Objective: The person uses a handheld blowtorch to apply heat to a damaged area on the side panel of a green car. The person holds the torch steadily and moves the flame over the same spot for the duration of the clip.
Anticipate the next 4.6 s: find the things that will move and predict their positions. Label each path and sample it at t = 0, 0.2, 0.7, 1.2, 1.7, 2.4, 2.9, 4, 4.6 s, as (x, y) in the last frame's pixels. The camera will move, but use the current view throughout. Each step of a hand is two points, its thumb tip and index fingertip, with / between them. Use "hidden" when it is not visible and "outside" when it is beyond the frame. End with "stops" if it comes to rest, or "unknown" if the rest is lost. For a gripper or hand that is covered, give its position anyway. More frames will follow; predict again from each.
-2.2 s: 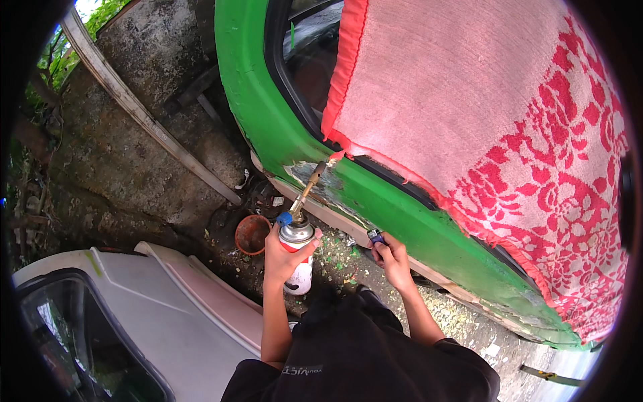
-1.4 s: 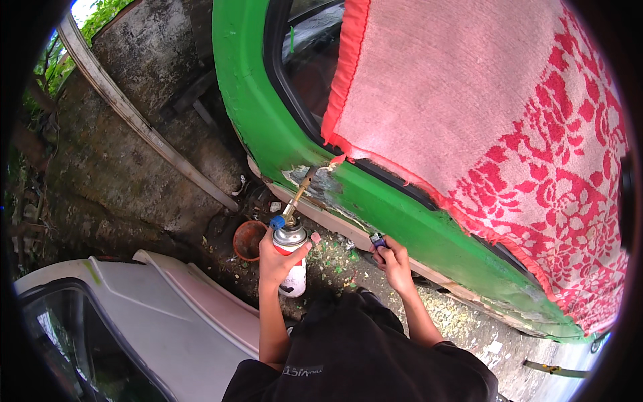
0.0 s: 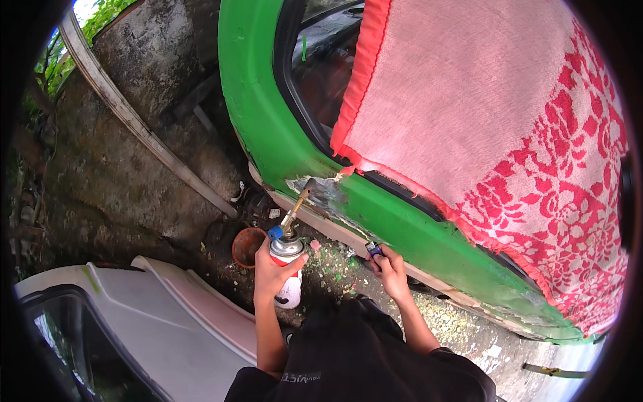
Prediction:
gas canister blowtorch: (286, 250) (288, 251) (284, 246) (284, 244) (287, 245) (295, 248) (278, 247) (283, 242) (268, 250)
left hand: (306, 255)/(291, 238) (306, 256)/(293, 241) (304, 251)/(290, 236) (304, 251)/(292, 235) (306, 250)/(293, 236) (314, 253)/(300, 239) (300, 251)/(285, 237) (305, 249)/(288, 234) (288, 254)/(272, 240)

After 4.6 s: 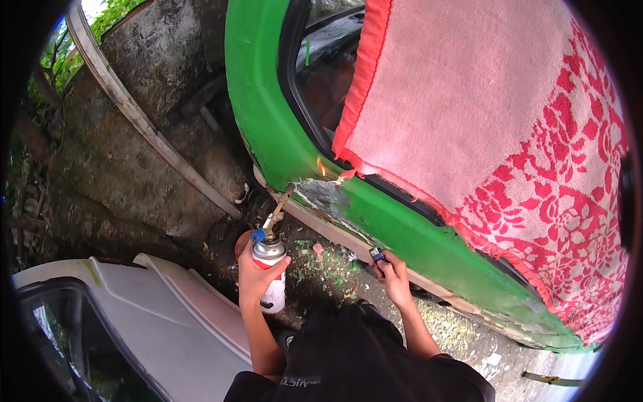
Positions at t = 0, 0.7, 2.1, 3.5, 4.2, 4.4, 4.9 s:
gas canister blowtorch: (269, 253) (281, 250) (289, 252) (276, 244) (277, 244) (276, 244) (281, 246)
small purple lighter: (378, 256) (375, 255) (372, 253) (359, 248) (362, 245) stops
left hand: (289, 258)/(273, 244) (299, 254)/(287, 241) (306, 259)/(298, 245) (290, 252)/(285, 239) (292, 251)/(285, 240) (292, 250)/(285, 238) (297, 253)/(289, 241)
right hand: (380, 261)/(373, 264) (377, 260)/(370, 265) (374, 258)/(366, 262) (360, 254)/(353, 257) (363, 251)/(355, 254) stops

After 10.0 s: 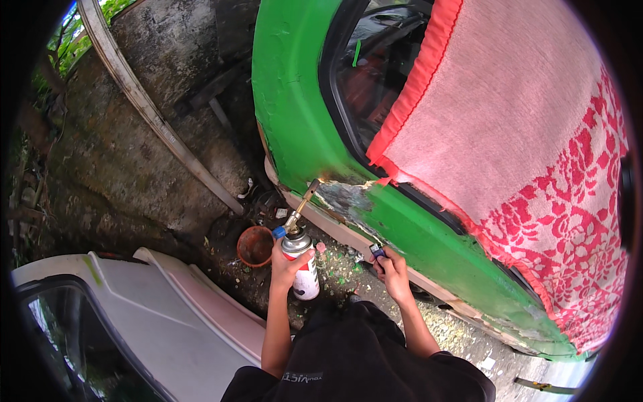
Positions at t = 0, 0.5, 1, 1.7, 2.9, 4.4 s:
small purple lighter: (378, 252) (378, 251) (379, 252) (379, 253) hidden (366, 242)

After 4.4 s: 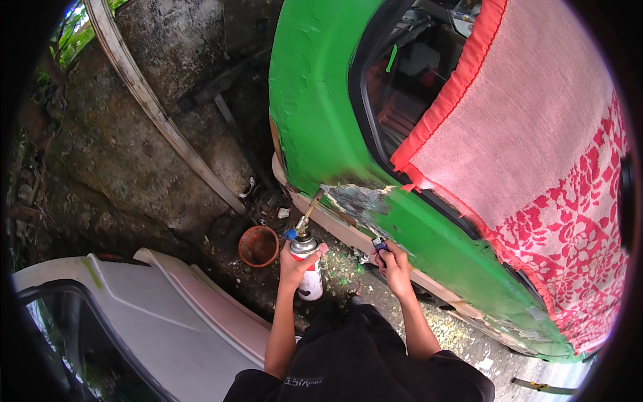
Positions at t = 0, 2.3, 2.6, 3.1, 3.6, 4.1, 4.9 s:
small purple lighter: (380, 245) (373, 256) (371, 254) (372, 255) stops
right hand: (382, 250)/(375, 255) (373, 261)/(366, 264) (372, 259)/(365, 262) (373, 260)/(365, 263) stops

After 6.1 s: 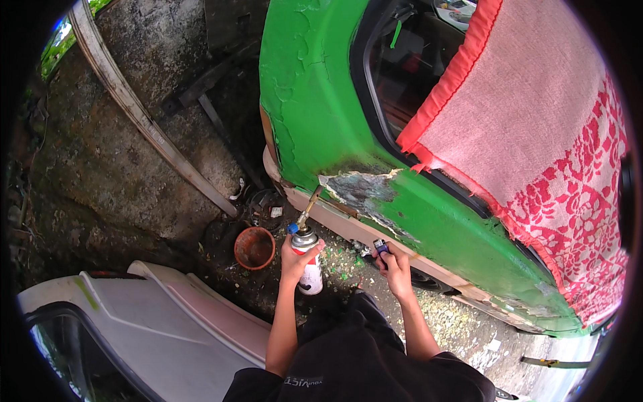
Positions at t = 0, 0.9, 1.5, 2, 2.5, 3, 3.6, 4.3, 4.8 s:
gas canister blowtorch: (304, 242) (307, 247) (314, 254) (332, 260) (334, 259) (334, 260) (335, 258) (333, 258) (327, 258)
small purple lighter: (382, 247) (378, 251) (381, 233) (385, 245) (386, 253) stops
left hand: (320, 246)/(309, 236) (322, 252)/(311, 240) (329, 256)/(317, 248) (346, 262)/(334, 255) (349, 262)/(336, 254) (350, 262)/(335, 252) (350, 261)/(337, 251) (347, 260)/(335, 252) (341, 262)/(329, 253)
right hand: (383, 253)/(375, 257) (381, 256)/(373, 261) (383, 238)/(376, 243) (387, 250)/(381, 254) (389, 257)/(382, 261) stops

